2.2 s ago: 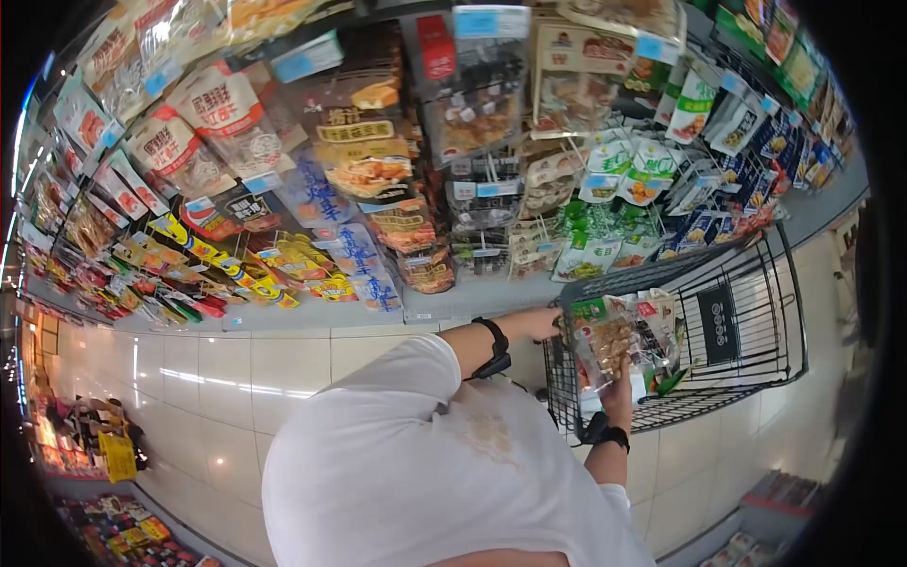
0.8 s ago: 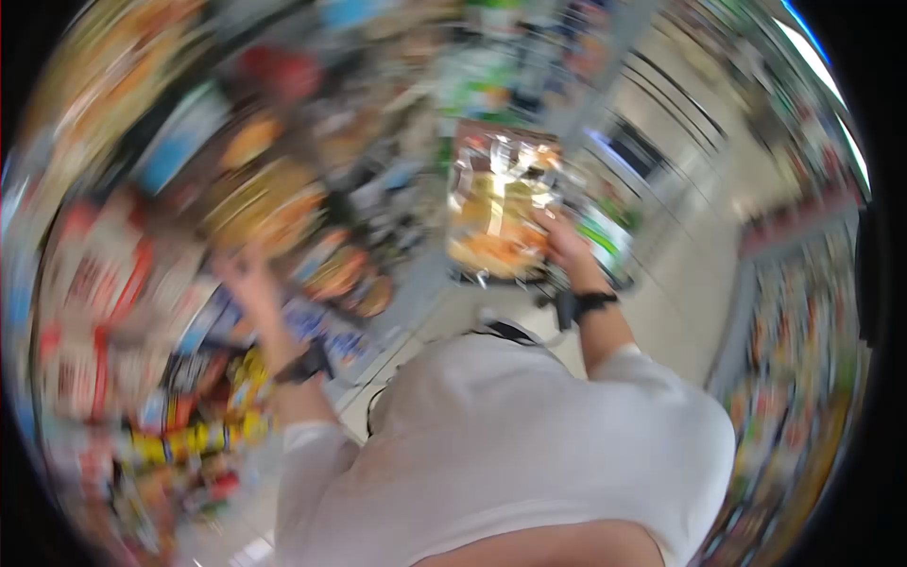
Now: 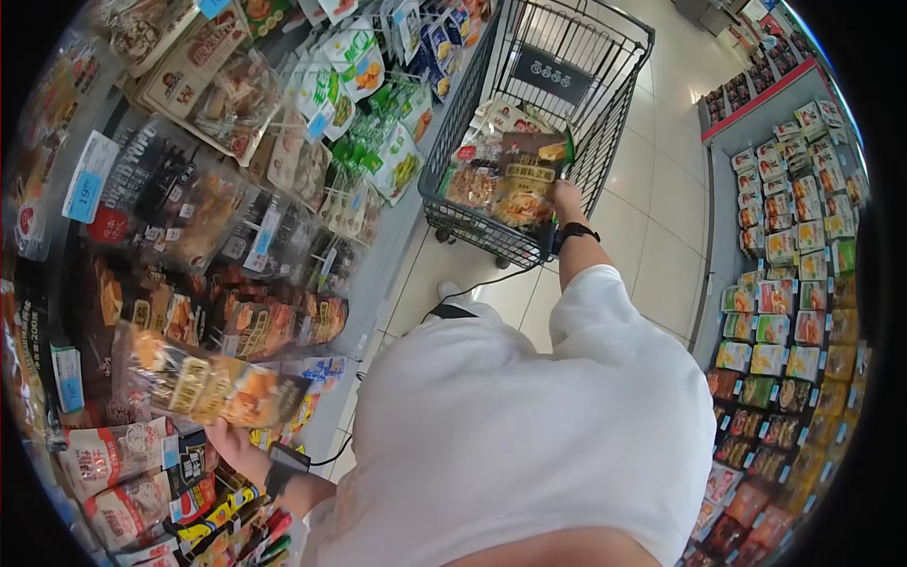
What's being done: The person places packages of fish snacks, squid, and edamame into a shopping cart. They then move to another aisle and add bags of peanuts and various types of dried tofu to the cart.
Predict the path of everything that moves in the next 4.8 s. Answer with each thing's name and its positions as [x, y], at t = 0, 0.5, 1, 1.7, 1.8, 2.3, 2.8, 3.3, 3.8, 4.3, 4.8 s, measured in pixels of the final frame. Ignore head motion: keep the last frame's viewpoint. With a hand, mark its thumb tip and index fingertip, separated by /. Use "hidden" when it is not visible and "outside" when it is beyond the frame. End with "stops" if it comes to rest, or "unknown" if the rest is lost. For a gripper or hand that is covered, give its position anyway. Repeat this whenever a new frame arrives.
brown and gold mushroom tofu pouch: [206, 383] [405, 185] [479, 178] [500, 164] [503, 161] [521, 150] stops
brown and gold mushroom tofu pouch: [149, 305] [149, 305] [149, 305] [144, 324] [155, 325] [331, 238] [545, 110] hidden hidden hidden [508, 95]
brown and gold mushroom tofu pouch: hidden hidden hidden hidden hidden [136, 314] [136, 314] [148, 310] [142, 332] [321, 233] [533, 82]
left hand: [217, 417]/[202, 393] [373, 231]/[366, 217] [182, 341]/[178, 342] [166, 354]/[160, 349] [179, 364]/[174, 357] [293, 289]/[282, 271] [159, 339]/[149, 347] [150, 341]/[146, 344] [174, 359]/[169, 347] [274, 271]/[265, 265] [160, 257]/[150, 267]
right hand: [552, 178]/[554, 180] [435, 200]/[428, 193] [511, 153]/[500, 150] [353, 162]/[349, 158] [312, 197]/[304, 185] [363, 212]/[373, 208] [552, 114]/[542, 115] [519, 146]/[509, 149] [406, 144]/[402, 146] [366, 227]/[349, 218] [544, 105]/[547, 103]

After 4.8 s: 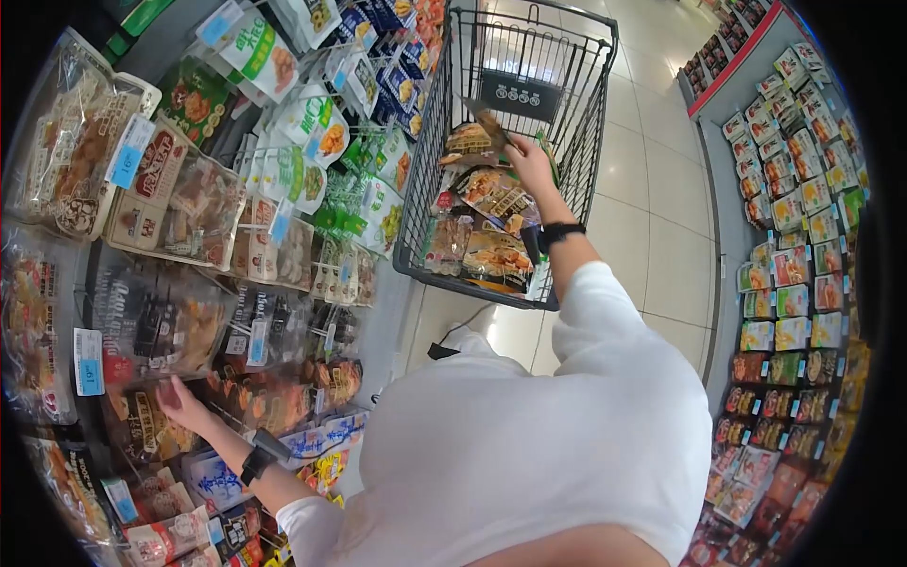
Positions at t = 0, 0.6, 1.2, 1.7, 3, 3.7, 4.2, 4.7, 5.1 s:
clear and black tofu pack with red corner: [163, 320] [156, 318] [228, 348] [432, 187] hidden [517, 146] stops
clear and black tofu pack with red corner: hidden hidden hidden [154, 319] [156, 333] [324, 301] [532, 201] [521, 198] [521, 175]
brown and gold mushroom tofu pouch: [146, 421] [146, 421] [146, 421] [146, 421] [146, 421] [146, 421] [156, 413] [176, 422] [213, 481]
left hand: [170, 383]/[163, 388] [175, 365]/[172, 364] [235, 394]/[241, 398] [208, 359]/[194, 352] [175, 366]/[176, 358] [231, 393]/[227, 376] [166, 438]/[166, 441] [178, 458]/[181, 448] [221, 504]/[219, 485]
right hand: [507, 151]/[511, 146] [455, 224]/[451, 223] [361, 294]/[345, 271] [464, 204]/[470, 192] [420, 237]/[415, 237] [375, 293]/[365, 283] [550, 201]/[555, 204] [548, 198]/[537, 215] [523, 198]/[524, 206]

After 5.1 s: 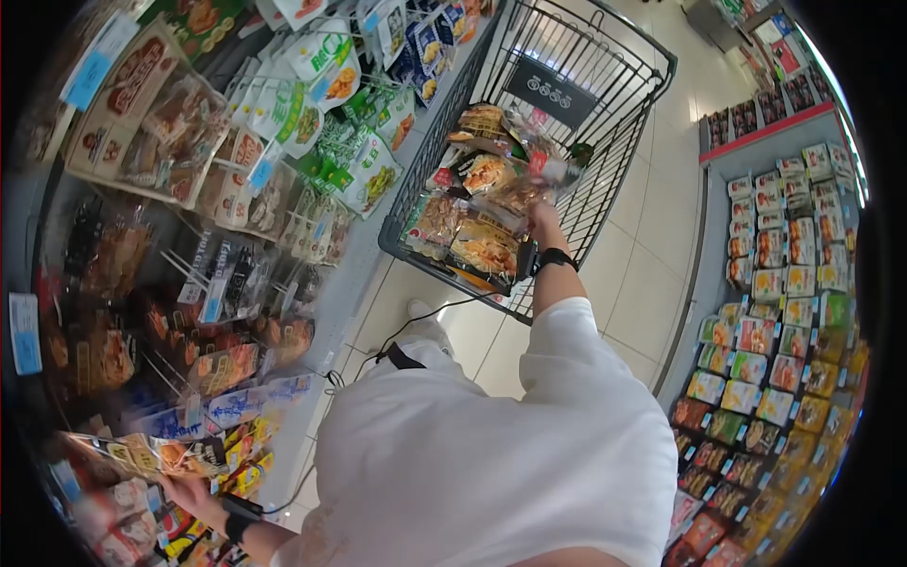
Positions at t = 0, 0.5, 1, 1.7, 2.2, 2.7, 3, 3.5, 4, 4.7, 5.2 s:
clear and black tofu pack with red corner: [536, 177] [495, 194] hidden hidden hidden hidden hidden hidden [509, 206] stops
brown and gold mushroom tofu pouch: [153, 454] [232, 358] [438, 240] [443, 216] stops
brown and gold mushroom tofu pouch: [94, 360] [94, 360] [94, 360] [99, 389] [97, 373] [141, 413] [248, 363] [429, 236] [543, 131] [544, 150] [544, 150]
brown and red spicy tofu pouch: hidden hidden hidden hidden hidden hidden hidden [217, 367] [217, 367] [215, 377] [268, 395]
left hand: [160, 475]/[158, 453] [218, 399]/[212, 382] [307, 272]/[304, 247] [106, 401]/[98, 412] [104, 403]/[109, 395] [164, 466]/[162, 452] [242, 423]/[251, 421] [316, 309]/[315, 287] [216, 389]/[202, 396] [199, 399]/[189, 394] [255, 436]/[251, 434]
right hand: [530, 201]/[528, 208] [539, 201]/[544, 192] [473, 219]/[468, 215] [428, 242]/[431, 251] [420, 255]/[423, 256] [275, 375]/[252, 341] [312, 400]/[275, 349] [468, 277]/[461, 264] [541, 165]/[545, 158] [399, 273]/[399, 266] [297, 406]/[265, 366]

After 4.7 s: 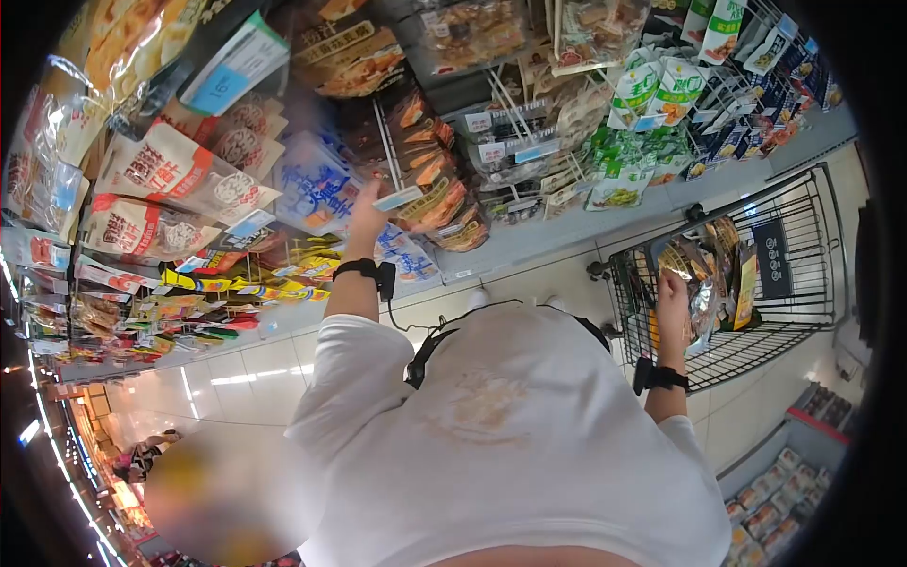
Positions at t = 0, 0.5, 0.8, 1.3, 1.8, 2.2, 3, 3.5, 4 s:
brown and red spicy tofu pouch: [422, 198] [471, 257] [516, 270] [721, 285] [721, 239] stops
brown and red spicy tofu pouch: hidden [431, 176] [431, 176] [431, 176] [431, 176] [414, 183] [591, 274] [727, 296] [701, 309]
brown and red spicy tofu pouch: hidden hidden hidden hidden hidden hidden [456, 173] [456, 173] [422, 167]
left hand: [392, 198]/[385, 186] [451, 277]/[446, 271] [499, 286]/[509, 271] [378, 209]/[357, 199] [381, 191]/[359, 172] [384, 194]/[387, 192] [561, 233]/[569, 217] [444, 227]/[438, 216] [397, 179]/[379, 151]
right hand: [662, 278]/[662, 274] [512, 290]/[520, 237] [549, 305]/[543, 280] [738, 299]/[730, 297] [718, 264]/[708, 263] [634, 245]/[628, 243] [621, 303]/[621, 269] [721, 330]/[731, 319] [647, 279]/[646, 270]

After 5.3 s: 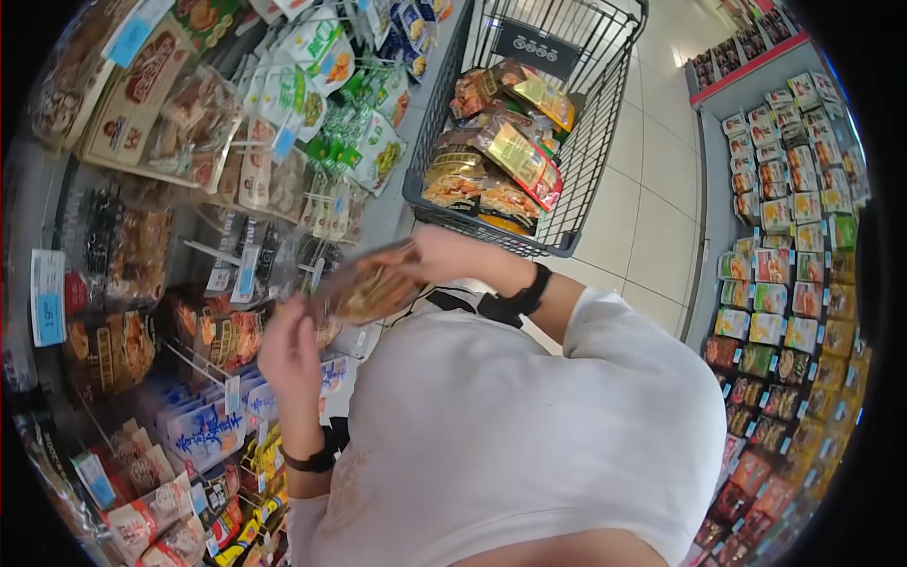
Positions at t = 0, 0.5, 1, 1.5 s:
brown and red spicy tofu pouch: [368, 283] [528, 107] [479, 168] [479, 168]
left hand: [306, 323]/[300, 312] [293, 364]/[288, 361] [212, 380]/[189, 376] [213, 377]/[209, 377]
right hand: [401, 279]/[385, 268] [533, 150]/[531, 142] [402, 244]/[398, 239] [389, 276]/[386, 272]

